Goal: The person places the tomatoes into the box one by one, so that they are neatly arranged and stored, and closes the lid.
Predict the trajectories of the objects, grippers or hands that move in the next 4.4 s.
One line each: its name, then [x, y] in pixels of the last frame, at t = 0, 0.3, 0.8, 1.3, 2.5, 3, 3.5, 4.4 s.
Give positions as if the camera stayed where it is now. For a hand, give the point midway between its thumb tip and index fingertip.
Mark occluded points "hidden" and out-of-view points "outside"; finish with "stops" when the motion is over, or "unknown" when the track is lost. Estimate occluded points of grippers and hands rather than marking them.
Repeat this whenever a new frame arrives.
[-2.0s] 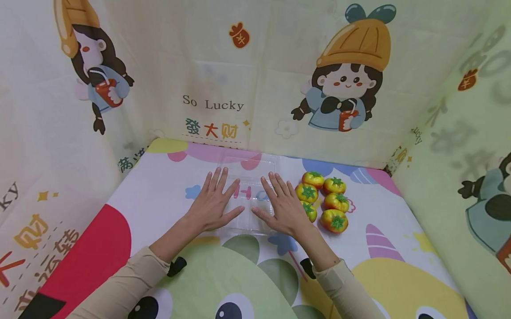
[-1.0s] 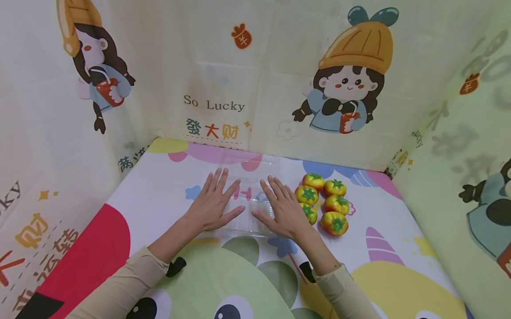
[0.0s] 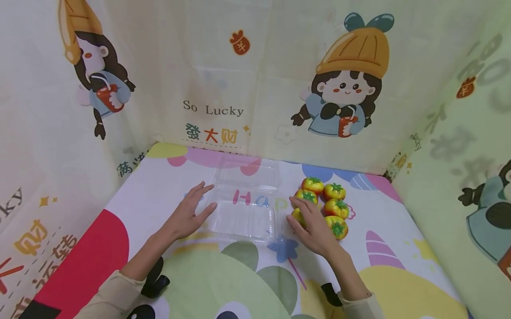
red-yellow tomato: [301, 217] [301, 217] [301, 217] [301, 219] [295, 206] [275, 198] [257, 195] [242, 200]
right hand: [289, 211] [294, 215] [295, 222] [297, 223] [290, 209] [271, 202] [254, 199] [237, 201]

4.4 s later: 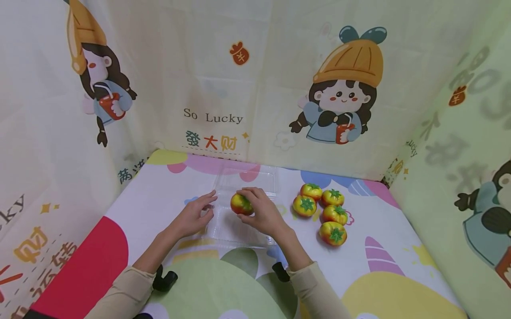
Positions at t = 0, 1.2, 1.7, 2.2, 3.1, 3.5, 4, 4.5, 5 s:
red-yellow tomato: [242, 204] [228, 207] stops
right hand: [236, 206] [222, 209] [221, 210] [222, 207] [222, 209] [223, 206] [238, 208] [264, 217] [279, 225]

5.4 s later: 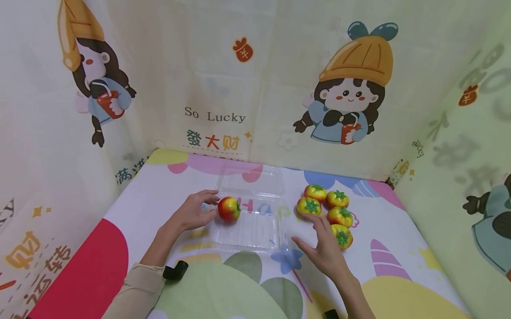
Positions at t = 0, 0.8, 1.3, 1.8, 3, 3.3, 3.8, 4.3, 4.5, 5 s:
red-yellow tomato: [340, 237] [340, 237] [340, 237] [344, 239] [332, 233] [323, 227] [306, 219] [286, 216] [278, 216] [260, 220]
right hand: [299, 230] [320, 235] [328, 237] [339, 241] [328, 235] [320, 230] [301, 223] [281, 220] [272, 220] [254, 224]

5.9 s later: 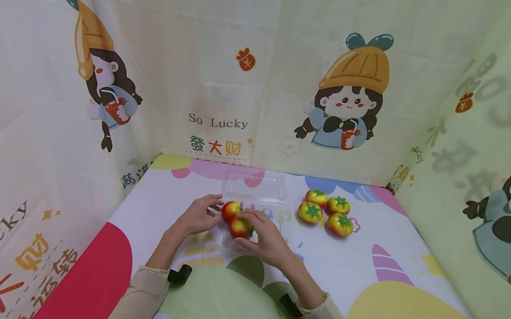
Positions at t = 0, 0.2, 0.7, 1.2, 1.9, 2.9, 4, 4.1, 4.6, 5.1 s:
red-yellow tomato: [241, 229] [238, 230] [232, 233] [228, 234] stops
right hand: [235, 232] [232, 233] [226, 236] [223, 235] [227, 236] [247, 233] [274, 217] [276, 216] [287, 213] [295, 211]

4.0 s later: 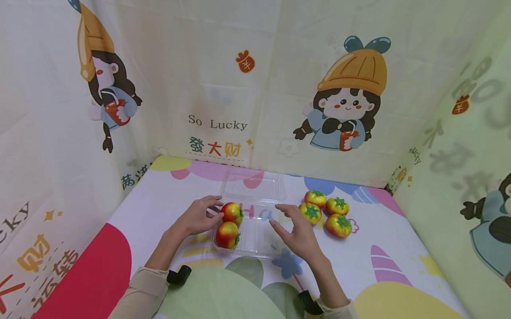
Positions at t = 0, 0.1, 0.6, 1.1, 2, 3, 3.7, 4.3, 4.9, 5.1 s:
right hand: [273, 217] [275, 216] [286, 213] [294, 211] [301, 209] [305, 212] [305, 214] [301, 212] stops

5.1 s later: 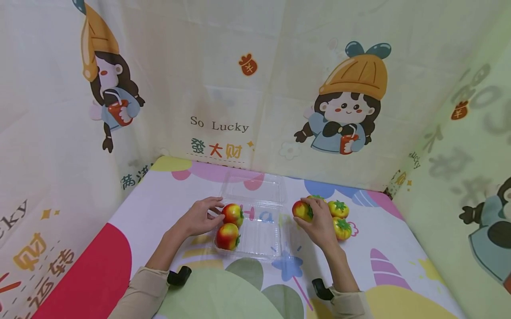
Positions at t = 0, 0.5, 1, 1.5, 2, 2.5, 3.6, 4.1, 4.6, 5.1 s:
red-yellow tomato: [303, 211] [298, 208] [290, 208] [280, 211] [273, 214] [266, 217] [256, 217] stops
right hand: [299, 211] [293, 209] [284, 209] [274, 211] [267, 215] [260, 216] [252, 215] [252, 215] [258, 214] [270, 220]

